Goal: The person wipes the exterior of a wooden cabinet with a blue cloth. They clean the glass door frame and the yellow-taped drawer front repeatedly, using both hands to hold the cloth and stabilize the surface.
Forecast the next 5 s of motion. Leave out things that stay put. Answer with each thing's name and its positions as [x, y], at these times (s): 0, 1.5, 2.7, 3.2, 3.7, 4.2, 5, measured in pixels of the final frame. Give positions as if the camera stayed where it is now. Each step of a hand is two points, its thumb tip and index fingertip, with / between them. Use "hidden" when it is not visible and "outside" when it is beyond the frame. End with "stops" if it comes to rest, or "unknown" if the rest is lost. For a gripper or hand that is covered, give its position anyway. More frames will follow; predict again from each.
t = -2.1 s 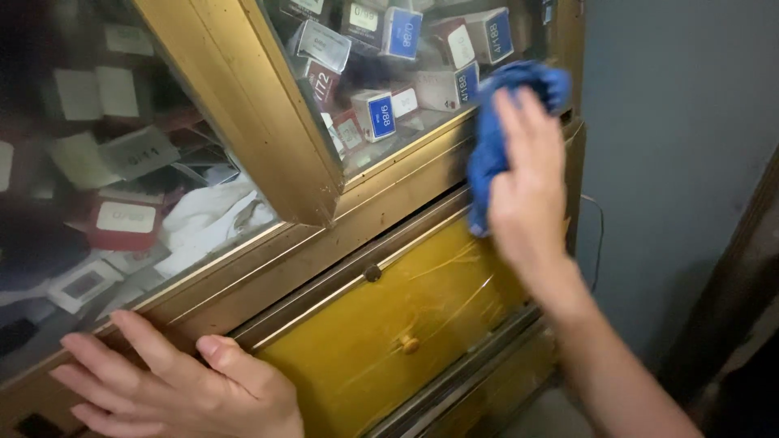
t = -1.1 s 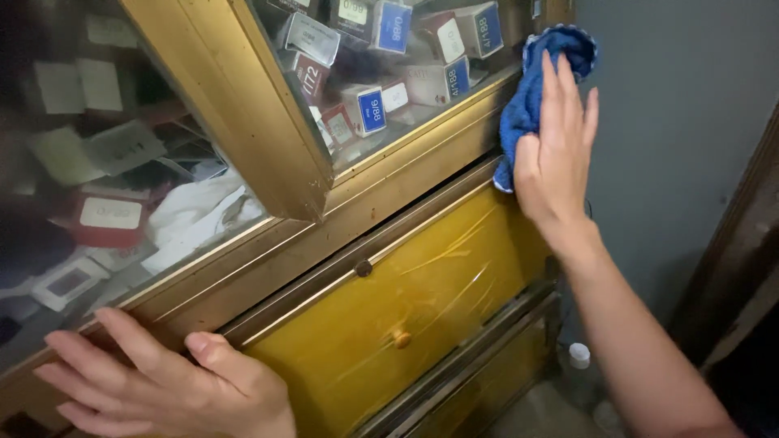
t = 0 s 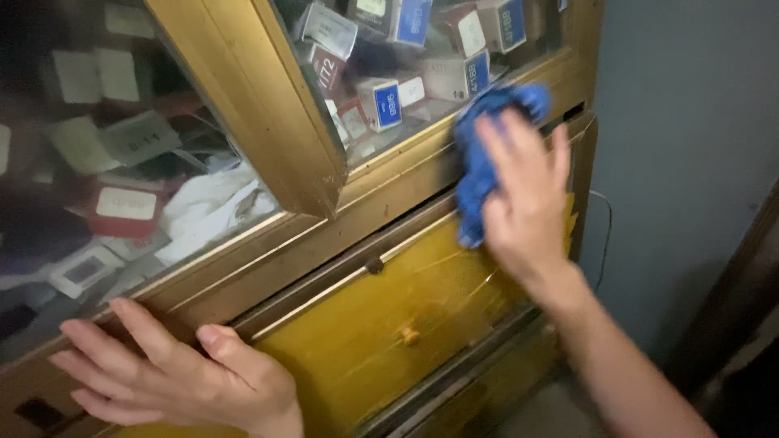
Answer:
blue cloth: [489, 146] [556, 105] [458, 192] [528, 145] [380, 237] [335, 273] [288, 267]
left hand: [195, 336]/[115, 302] [199, 337]/[112, 305] [201, 337]/[114, 306] [202, 336]/[121, 301] [203, 335]/[121, 300] [214, 360]/[130, 343] [321, 267]/[313, 235]
right hand: [496, 186]/[482, 128] [549, 146]/[558, 75] [468, 226]/[456, 181] [517, 194]/[519, 134] [410, 260]/[384, 224] [383, 297]/[332, 259] [372, 275]/[368, 253]

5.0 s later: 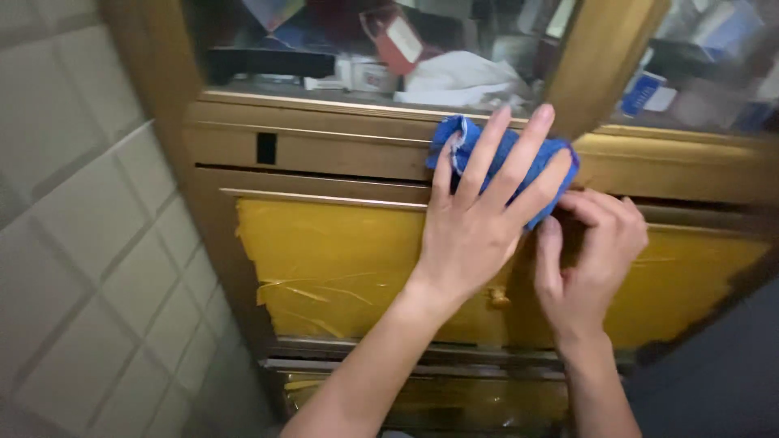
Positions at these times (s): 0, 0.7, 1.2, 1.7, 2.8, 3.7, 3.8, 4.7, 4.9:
blue cloth: [505, 164] [423, 152] [301, 139] [508, 174] [454, 179] [509, 200] [514, 198] [656, 2] [602, 118]
left hand: [528, 183]/[558, 150] [422, 160]/[422, 121] [318, 134]/[281, 110] [499, 183]/[516, 161] [465, 176]/[479, 161] [519, 205]/[540, 189] [526, 209]/[548, 189] [521, 188]/[524, 139] [521, 194]/[518, 169]
right hand: [557, 220]/[565, 200] [555, 218]/[561, 201] [554, 218]/[560, 200] [557, 222]/[567, 203] [559, 218]/[564, 199] [565, 206]/[559, 203] [575, 218]/[571, 208] [663, 3]/outside [604, 124]/[633, 68]

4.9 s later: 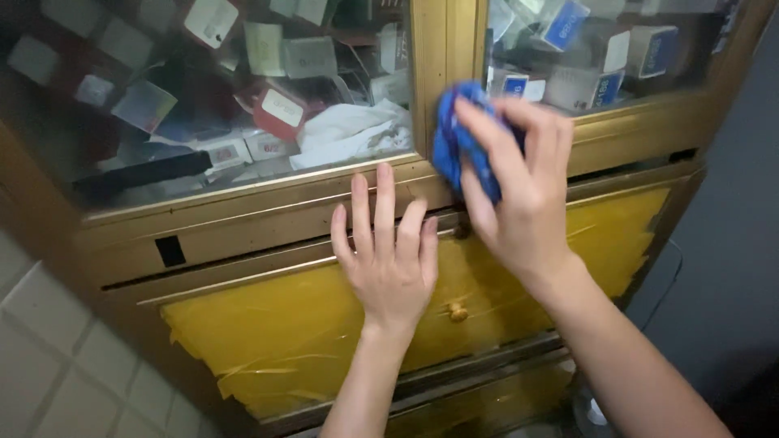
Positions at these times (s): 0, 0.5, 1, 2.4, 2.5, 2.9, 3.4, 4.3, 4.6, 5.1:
blue cloth: [464, 140] [578, 159] [476, 172] [718, 123] [700, 126] [606, 152] [737, 106] [759, 136] [568, 211] [674, 182]
left hand: [430, 218]/[420, 196] [432, 218]/[420, 218] [430, 222]/[418, 220] stops
right hand: [470, 142]/[468, 94] [572, 168]/[583, 128] [475, 181]/[480, 138] [712, 131]/[727, 98] [692, 138]/[709, 107] [613, 156]/[626, 128] [742, 108]/[759, 76] [757, 137]/[758, 103] [576, 213]/[596, 179] [667, 187]/[682, 157]

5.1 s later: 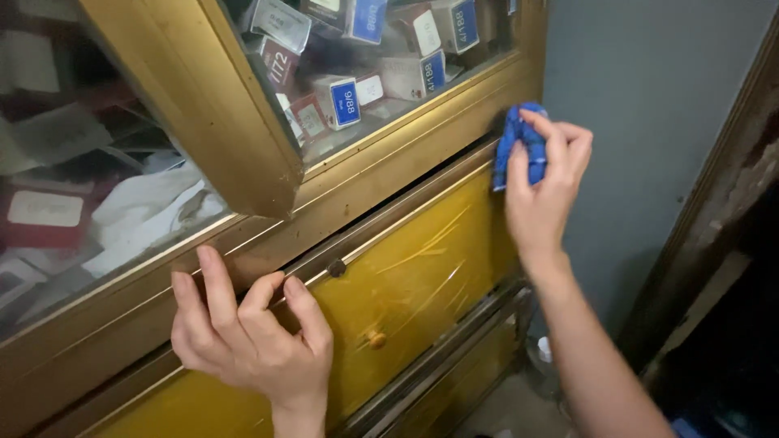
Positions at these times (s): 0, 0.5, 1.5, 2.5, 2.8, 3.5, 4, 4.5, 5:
blue cloth: [519, 146] [397, 230] [438, 204] [434, 208] [523, 159] [478, 228] [475, 238] [498, 215] [502, 205]
right hand: [515, 152]/[516, 121] [403, 232]/[396, 200] [440, 208]/[437, 177] [432, 213]/[428, 182] [512, 167]/[521, 139] [485, 228]/[495, 197] [486, 234]/[492, 198] [500, 228]/[501, 188] [498, 219]/[501, 181]

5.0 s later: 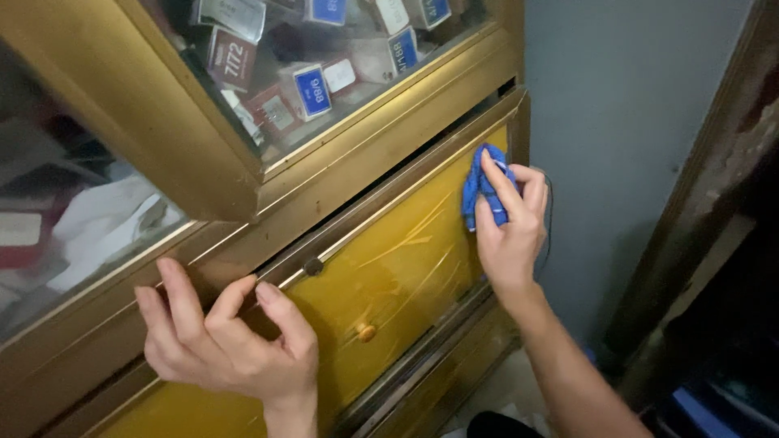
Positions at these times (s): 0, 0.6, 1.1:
blue cloth: [486, 187] [452, 225] [453, 171]
right hand: [483, 202]/[482, 163] [451, 235]/[458, 198] [451, 184]/[462, 142]

